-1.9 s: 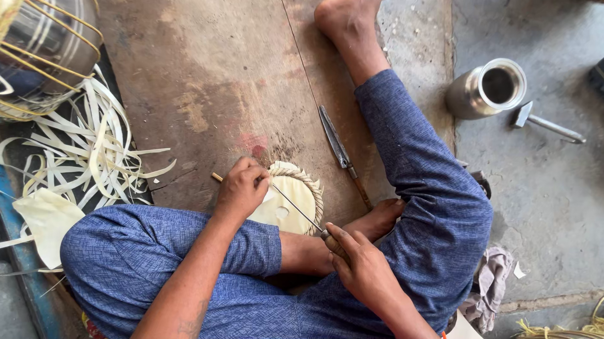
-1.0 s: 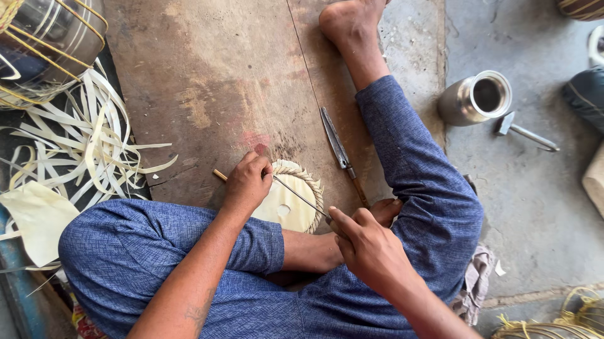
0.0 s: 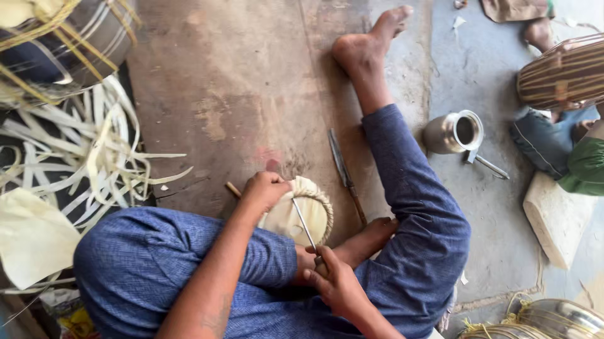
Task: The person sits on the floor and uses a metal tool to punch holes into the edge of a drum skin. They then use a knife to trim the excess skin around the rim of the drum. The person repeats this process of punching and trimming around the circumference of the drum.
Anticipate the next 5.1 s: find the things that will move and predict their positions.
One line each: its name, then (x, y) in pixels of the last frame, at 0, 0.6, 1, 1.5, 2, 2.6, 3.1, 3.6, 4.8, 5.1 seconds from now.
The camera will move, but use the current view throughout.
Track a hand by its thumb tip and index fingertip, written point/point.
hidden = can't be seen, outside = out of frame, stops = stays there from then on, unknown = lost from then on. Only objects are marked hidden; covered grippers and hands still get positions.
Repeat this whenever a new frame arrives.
metal awl with wooden handle: (311, 240) (350, 265) (341, 181) (326, 182) stops
long-bladed knife with thin handle: (346, 179) (346, 179) (346, 179) (346, 179) (346, 179) (346, 179) (346, 179) (346, 179) (327, 172) (307, 216)
round drum skin with braided rim: (296, 214) (289, 214) (283, 215) (279, 214) (273, 230) (279, 226) (277, 213) (280, 213) (273, 209) (271, 209)
small wooden stick: (233, 189) (233, 189) (233, 189) (233, 189) (235, 203) (236, 174) (260, 180) (283, 185) hidden hidden
left hand: (291, 183)/(283, 187) (277, 176)/(270, 180) (273, 178)/(268, 181) (262, 197)/(256, 184) (228, 184)/(229, 182) (222, 179)/(226, 169) (260, 187)/(268, 180) (265, 194)/(276, 182) (257, 187)/(252, 173) (256, 185)/(249, 176)
right hand: (306, 271)/(309, 247) (348, 324)/(351, 290) (335, 217)/(346, 194) (309, 207)/(319, 191) (304, 218)/(310, 202) (286, 200)/(285, 195) (290, 204)/(294, 200) (290, 189)/(294, 184) (325, 186)/(334, 179) (311, 230)/(313, 212)

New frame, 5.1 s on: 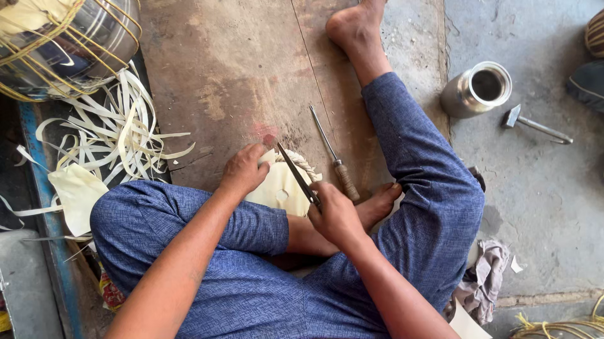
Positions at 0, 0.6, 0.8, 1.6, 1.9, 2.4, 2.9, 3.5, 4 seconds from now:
metal awl with wooden handle: (334, 155) (334, 155) (334, 155) (334, 155) (334, 155) (342, 157) (525, 107) (551, 104) (330, 190)
long-bladed knife with thin handle: (307, 188) (295, 191) (291, 185) (352, 122) (366, 141) stops
round drum skin with braided rim: (284, 186) (283, 186) (283, 185) (289, 185) (292, 188) (292, 185) (294, 187) (290, 190) (295, 192)
left hand: (268, 163)/(261, 155) (267, 161)/(258, 156) (268, 156)/(256, 158) (280, 165)/(272, 156) (281, 169)/(272, 160) (280, 165)/(275, 153) (286, 165)/(279, 166) (281, 169)/(275, 160) (285, 174)/(279, 163)
right hand: (313, 203)/(315, 185) (307, 215)/(298, 184) (300, 210)/(293, 178) (322, 141)/(325, 129) (288, 154)/(291, 160) (347, 176)/(361, 162) (530, 120)/(541, 114) (529, 128)/(536, 114) (351, 213)/(353, 191)

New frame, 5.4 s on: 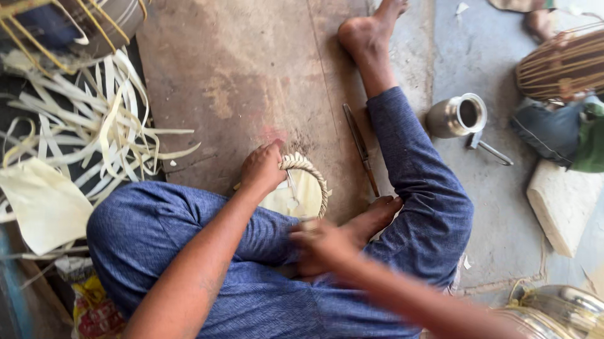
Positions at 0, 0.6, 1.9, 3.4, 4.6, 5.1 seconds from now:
metal awl with wooden handle: (300, 212) (351, 226) (347, 196) (315, 220) (331, 144) (333, 162)
round drum skin with braided rim: (293, 191) (297, 186) (303, 179) (299, 190) (288, 189) (280, 186)
small wooden stick: hidden hidden hidden hidden (232, 185) (243, 150)
left hand: (279, 170)/(278, 158) (278, 167)/(269, 159) (282, 157)/(279, 155) (293, 157)/(286, 161) (226, 152)/(225, 147) (231, 154)/(233, 150)
right hand: (314, 208)/(309, 198) (368, 245)/(366, 223) (348, 222)/(348, 196) (321, 273)/(319, 253) (328, 169)/(336, 148) (290, 170)/(292, 167)

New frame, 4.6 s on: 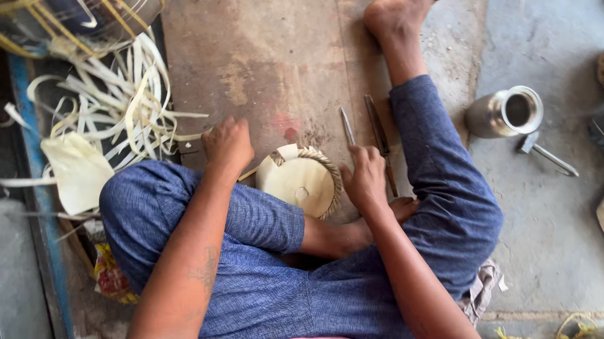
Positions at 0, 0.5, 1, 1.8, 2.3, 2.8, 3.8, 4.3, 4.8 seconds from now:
metal awl with wooden handle: (352, 143) (353, 162) stops
long-bladed knife with thin handle: (382, 144) (382, 144) (382, 144) (382, 144) (375, 134) (326, 192) (310, 114) (386, 132) (386, 132)
round drum skin with braided rim: (299, 184) (291, 180) (295, 178) (296, 178) (301, 179) (296, 182) (299, 177) (299, 181) (306, 173)
small wooden stick: (248, 174) (260, 141) (279, 154) (292, 153) hidden hidden hidden hidden (248, 163)
left hand: (245, 142)/(245, 137) (249, 145)/(251, 140) (274, 156)/(275, 149) (280, 159)/(284, 150) (284, 154)/(278, 146) (284, 154)/(274, 148) (265, 128)/(256, 129) (286, 155)/(280, 144) (299, 152)/(296, 148)
right hand: (343, 168)/(352, 147) (304, 165)/(305, 162) (302, 166)/(302, 159) (297, 156)/(303, 152) (381, 148)/(380, 128) (333, 202)/(329, 176) (328, 127)/(316, 111) (362, 170)/(369, 159) (372, 189)/(371, 178)

